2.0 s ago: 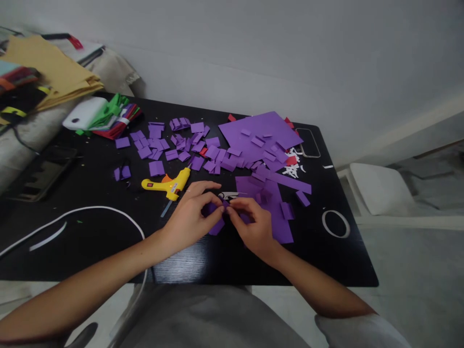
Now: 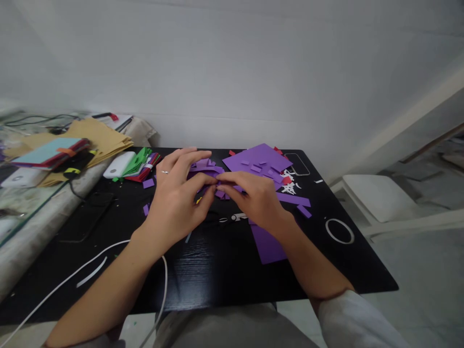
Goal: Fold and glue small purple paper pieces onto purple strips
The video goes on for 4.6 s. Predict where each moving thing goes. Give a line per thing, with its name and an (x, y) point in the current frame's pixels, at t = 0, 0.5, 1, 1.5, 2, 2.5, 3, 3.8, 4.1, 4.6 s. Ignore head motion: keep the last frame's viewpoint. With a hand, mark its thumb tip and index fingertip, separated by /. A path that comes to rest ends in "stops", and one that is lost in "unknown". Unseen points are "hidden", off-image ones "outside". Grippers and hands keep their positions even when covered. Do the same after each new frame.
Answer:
folded purple paper assembly: (217, 184) (215, 184) (222, 174) (222, 175) (223, 177) (226, 176) (224, 178) (224, 177) (220, 175) (221, 183)
left hand: (213, 184)/(218, 185) (211, 189)/(218, 188) (212, 181)/(210, 171) (214, 182)/(216, 181) (216, 183)/(217, 183) (218, 189)/(224, 188) (216, 185)/(219, 186) (214, 185)/(220, 188) (217, 182)/(216, 184) (213, 190)/(226, 178)
right hand: (219, 187)/(212, 180) (219, 189)/(212, 185) (224, 175)/(226, 180) (219, 191)/(229, 171) (222, 187)/(230, 172) (223, 187)/(234, 169) (224, 187)/(232, 173) (222, 186)/(225, 183) (221, 194)/(219, 182) (225, 189)/(223, 169)

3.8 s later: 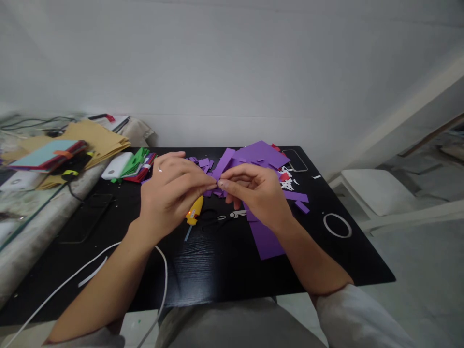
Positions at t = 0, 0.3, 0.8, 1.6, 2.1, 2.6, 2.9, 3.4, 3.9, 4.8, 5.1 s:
left hand: (209, 183)/(215, 185) (212, 180)/(210, 181) (209, 188)/(221, 175) (207, 185)/(210, 184) (207, 183)/(211, 182) (211, 184)/(213, 181) (211, 183)/(212, 182) (217, 180)/(196, 160) (220, 178)/(216, 184) (221, 177)/(211, 186) (220, 176)/(211, 185)
right hand: (216, 184)/(220, 180) (215, 191)/(214, 180) (220, 186)/(218, 166) (224, 181)/(217, 176) (223, 182)/(216, 182) (222, 181)/(218, 182) (222, 180)/(220, 181) (220, 179)/(234, 156) (218, 177)/(224, 169) (219, 173)/(225, 166) (221, 173)/(225, 166)

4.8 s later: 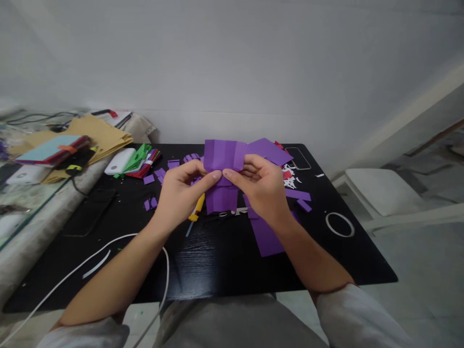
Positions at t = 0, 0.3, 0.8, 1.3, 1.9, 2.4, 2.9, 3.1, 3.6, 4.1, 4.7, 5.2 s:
folded purple paper assembly: (223, 177) (223, 177) (223, 176) (221, 176) (233, 170) (221, 175) (218, 176) (218, 175) (226, 190) (220, 184) (217, 182) (216, 180)
left hand: (223, 174)/(213, 182) (222, 173)/(212, 181) (223, 174)/(217, 176) (221, 172)/(214, 175) (193, 153)/(192, 160) (220, 175)/(218, 173) (214, 175)/(215, 171) (213, 181)/(215, 173) (200, 218)/(224, 191) (217, 193)/(213, 174) (217, 184)/(214, 184) (214, 177)/(210, 180)
right hand: (221, 169)/(227, 163) (223, 169)/(227, 162) (222, 171)/(227, 162) (224, 170)/(227, 156) (231, 164)/(236, 154) (220, 172)/(228, 166) (230, 172)/(226, 172) (237, 168)/(234, 159) (228, 179)/(231, 147) (222, 187)/(224, 170) (218, 187)/(223, 167) (213, 184)/(225, 168)

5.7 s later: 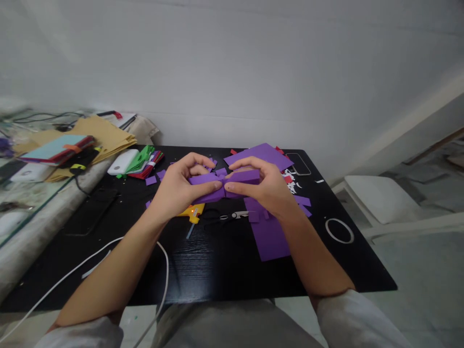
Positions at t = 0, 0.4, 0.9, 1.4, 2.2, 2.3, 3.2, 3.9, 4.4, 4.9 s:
left hand: (223, 185)/(214, 169) (228, 192)/(222, 175) (225, 185)/(219, 178) (219, 179)/(221, 174) (221, 188)/(222, 177) (225, 186)/(222, 179) (222, 172)/(215, 163) (222, 187)/(218, 182) (218, 185)/(220, 182) (219, 192)/(222, 185)
right hand: (223, 189)/(229, 172) (228, 189)/(226, 185) (226, 186)/(226, 181) (230, 183)/(228, 179) (224, 188)/(230, 180) (224, 188)/(230, 180) (231, 178)/(234, 173) (224, 185)/(227, 178) (231, 183)/(225, 178) (223, 189)/(223, 186)

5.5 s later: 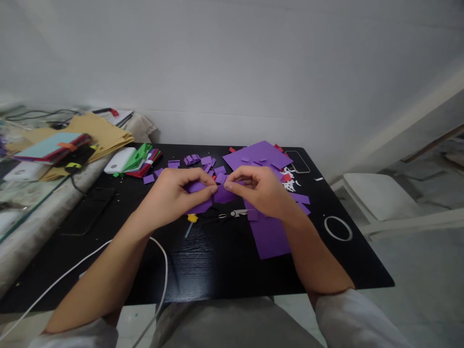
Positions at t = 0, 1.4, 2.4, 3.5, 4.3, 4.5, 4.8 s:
left hand: (217, 189)/(215, 190) (222, 185)/(219, 182) (219, 184)/(217, 178) (216, 189)/(219, 176) (215, 176)/(208, 188) (223, 185)/(218, 188) (213, 176)/(207, 182)
right hand: (224, 185)/(226, 187) (217, 190)/(220, 179) (223, 187)/(225, 178) (219, 188)/(220, 190) (220, 191)/(221, 193) (219, 193)/(220, 194) (220, 188)/(219, 190)

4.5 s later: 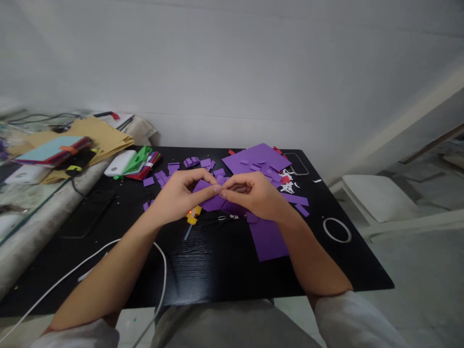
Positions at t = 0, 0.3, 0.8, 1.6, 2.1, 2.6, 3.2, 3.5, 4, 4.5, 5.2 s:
folded purple paper assembly: (219, 197) (219, 195) (221, 177) (220, 179) (220, 184) (218, 185) (219, 186) (219, 177) (218, 181) (219, 188) (220, 189)
left hand: (221, 188)/(217, 190) (212, 178)/(206, 184) (213, 171)/(207, 162) (222, 185)/(216, 178) (218, 183)/(218, 179) (213, 184)/(217, 183) (215, 184)/(212, 188) (211, 175)/(208, 178) (218, 182)/(212, 179) (213, 181)/(214, 179) (217, 184)/(215, 176)
right hand: (217, 195)/(218, 196) (219, 190)/(218, 192) (223, 176)/(228, 171) (221, 183)/(224, 171) (224, 182)/(221, 175) (220, 183)/(220, 178) (222, 179)/(226, 181) (227, 169)/(227, 168) (217, 181)/(227, 174) (222, 181)/(223, 177) (220, 183)/(228, 174)

